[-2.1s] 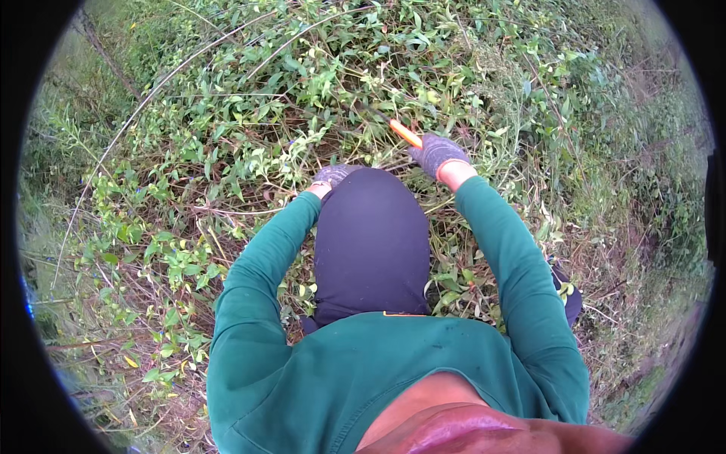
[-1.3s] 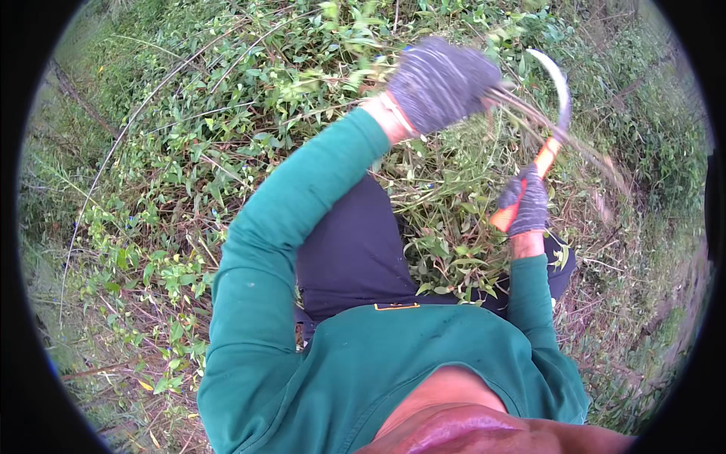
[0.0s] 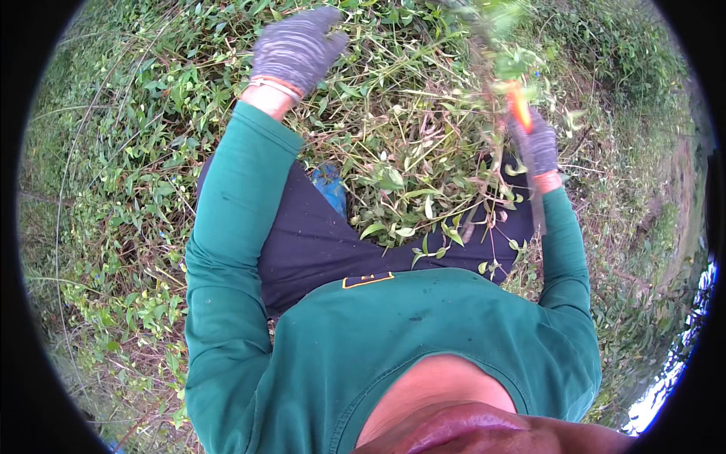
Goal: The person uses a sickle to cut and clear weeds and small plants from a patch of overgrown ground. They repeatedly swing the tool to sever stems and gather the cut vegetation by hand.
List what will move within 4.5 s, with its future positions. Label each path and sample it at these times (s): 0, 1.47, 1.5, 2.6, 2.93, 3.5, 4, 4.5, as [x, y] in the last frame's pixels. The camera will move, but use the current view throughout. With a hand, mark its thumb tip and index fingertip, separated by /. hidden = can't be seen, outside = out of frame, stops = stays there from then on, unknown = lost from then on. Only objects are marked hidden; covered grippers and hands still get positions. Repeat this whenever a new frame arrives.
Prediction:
sickle with orange handle: [516, 96] [608, 146] [607, 136] [481, 81] [403, 160] [309, 50] [388, 166] [247, 86]
left hand: [342, 34]/[332, 11] [310, 19]/[300, 9] [307, 23]/[297, 13] [338, 34]/[329, 16] [275, 32]/[262, 21] [208, 63]/[204, 64] [246, 105]/[231, 109] [287, 120]/[290, 92]
right hand: [508, 116]/[510, 111] [592, 151]/[592, 163] [592, 144]/[587, 156] [487, 111]/[494, 105] [416, 190]/[428, 195] [328, 87]/[339, 80] [397, 203]/[405, 199] [282, 95]/[294, 84]

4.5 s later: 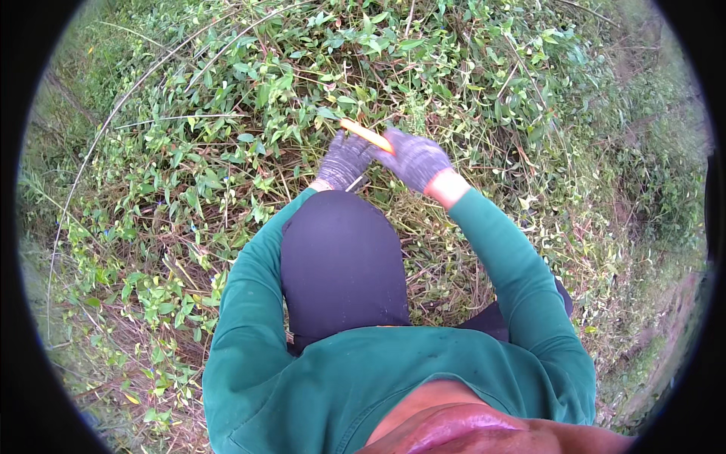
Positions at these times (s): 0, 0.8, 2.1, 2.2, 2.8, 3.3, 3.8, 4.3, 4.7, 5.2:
sickle with orange handle: [346, 125] [466, 152] [446, 215] [437, 210] [434, 214] [526, 208] [498, 223] [405, 193] [485, 213] [408, 180]
left hand: [362, 170]/[375, 143] [363, 197]/[365, 181] unknown
right hand: [378, 153]/[391, 145] [467, 186]/[478, 186] [450, 245]/[458, 246] [450, 235]/[460, 232] [454, 233]/[462, 229] [523, 244]/[529, 237] [510, 247]/[515, 246] [427, 217]/[437, 212] [493, 238]/[502, 236] [411, 213]/[419, 213]

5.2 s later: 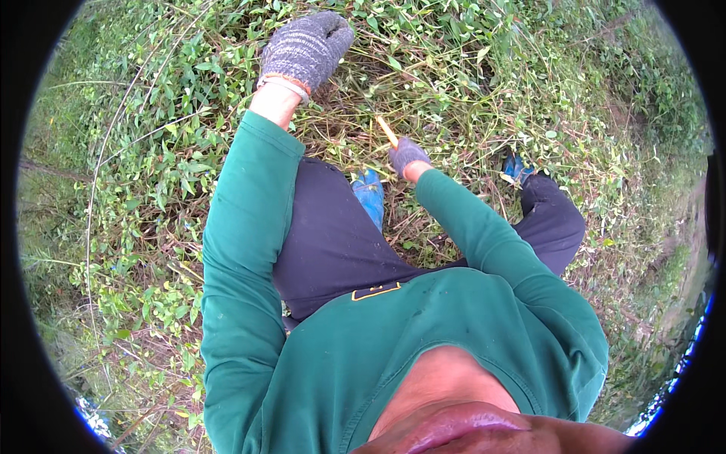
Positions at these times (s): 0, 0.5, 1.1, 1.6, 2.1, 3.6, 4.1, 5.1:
sickle with orange handle: [380, 120] [418, 111] [476, 188] [441, 123] [470, 122] [445, 200] [352, 189] [383, 178]
bundle of weed stems: hidden hidden hidden hidden hidden [350, 147] [347, 140] [345, 129]
left hand: [350, 34]/[339, 25] [350, 31]/[337, 19] [353, 33]/[340, 22] [333, 70]/[320, 60] [380, 90]/[375, 76] [351, 150]/[339, 139] [342, 139]/[338, 136] [341, 132]/[335, 129]
right hand: [392, 151]/[402, 149] [424, 152]/[435, 152] [487, 224]/[491, 228] [448, 172]/[457, 165] [469, 167]/[471, 168] [465, 234]/[471, 237] [351, 202]/[353, 215] [384, 199]/[387, 216]

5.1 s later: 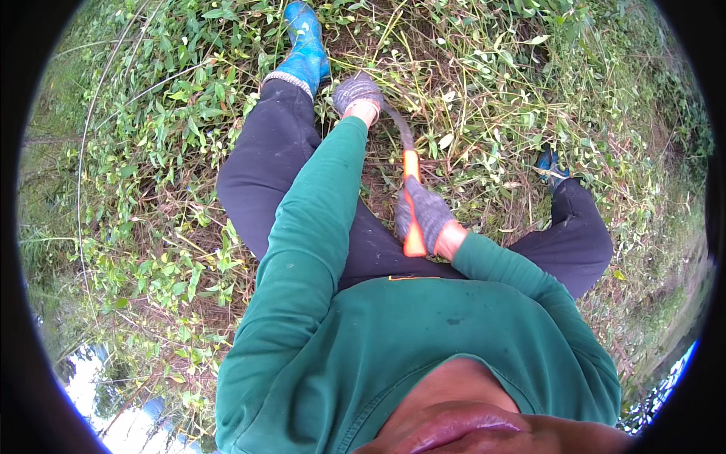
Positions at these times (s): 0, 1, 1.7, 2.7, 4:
sickle with orange handle: [411, 153] [409, 148] [499, 122] [470, 111] [402, 104]
bundle of weed stems: [374, 85] [397, 89] [456, 125] [424, 102] [411, 148]
left hand: [370, 88]/[364, 84] [397, 99]/[391, 92] [445, 145]/[438, 142] [404, 112]/[414, 93] [408, 148]/[404, 144]
right hand: [408, 177]/[408, 197] [413, 174]/[414, 192] [513, 171]/[521, 166] [472, 143]/[481, 149] [430, 129]/[440, 123]

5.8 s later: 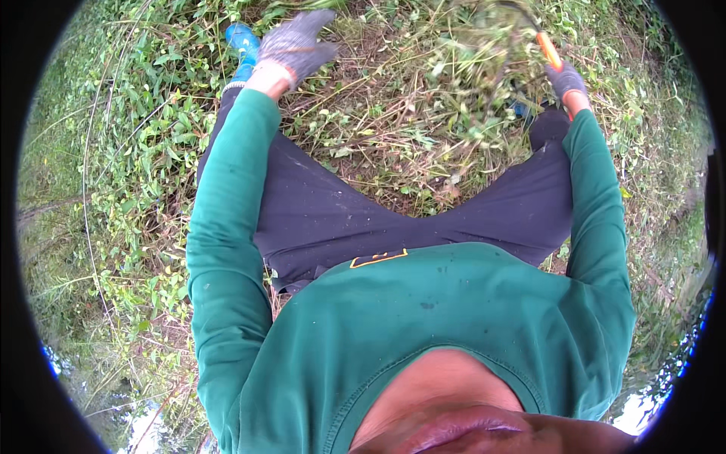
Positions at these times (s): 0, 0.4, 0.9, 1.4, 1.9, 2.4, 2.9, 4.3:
sickle with orange handle: [542, 37] [540, 26] [393, 139] [385, 147] [510, 110] [397, 82] [545, 36] [604, 59]
small handful of weed stems: hidden hidden [358, 97] [338, 88] [312, 72] [370, 147] [340, 12] outside
left hand: [338, 53]/[332, 21] [374, 162]/[381, 138] [367, 97]/[355, 99] [349, 89]/[345, 101] [327, 78]/[322, 78] [399, 149]/[391, 149] [352, 3]/[359, 9] [398, 34]/[380, 27]
right hand: [539, 68]/[549, 69] [529, 66]/[528, 72] [397, 157]/[407, 171] [388, 166]/[398, 177] [506, 148]/[510, 157] [412, 116]/[423, 115] [536, 80]/[539, 87] [566, 75]/[567, 87]

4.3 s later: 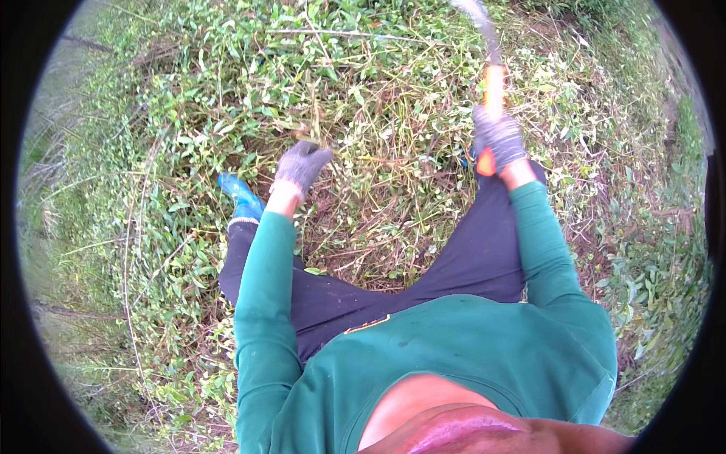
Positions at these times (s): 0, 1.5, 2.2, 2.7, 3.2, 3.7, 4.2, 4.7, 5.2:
sickle with orange handle: [495, 70] [479, 106] [372, 155] [555, 124] [389, 40] [379, 139] [358, 38] [262, 90] [290, 110]
tangled clump of cut weeds: [380, 131] [403, 122] [507, 112] hidden hidden hidden hidden hidden hidden
long thin pale stalk: hidden hidden hidden hidden [209, 82] [209, 82] [209, 82] [203, 166] [234, 148]
left hand: [329, 155]/[319, 152] [311, 149]/[309, 138] [308, 160]/[306, 149] [309, 171]/[306, 159] [324, 147]/[317, 134] [313, 133]/[304, 121] [300, 142]/[295, 129] [252, 92]/[231, 63] [245, 139]/[244, 142]
right hand: [472, 111]/[481, 119] [498, 118]/[513, 118] [405, 155]/[411, 146] [564, 144]/[572, 139] [385, 66]/[388, 77] [377, 167]/[386, 172] [369, 64]/[384, 65] [276, 109]/[292, 108] [300, 130]/[312, 130]

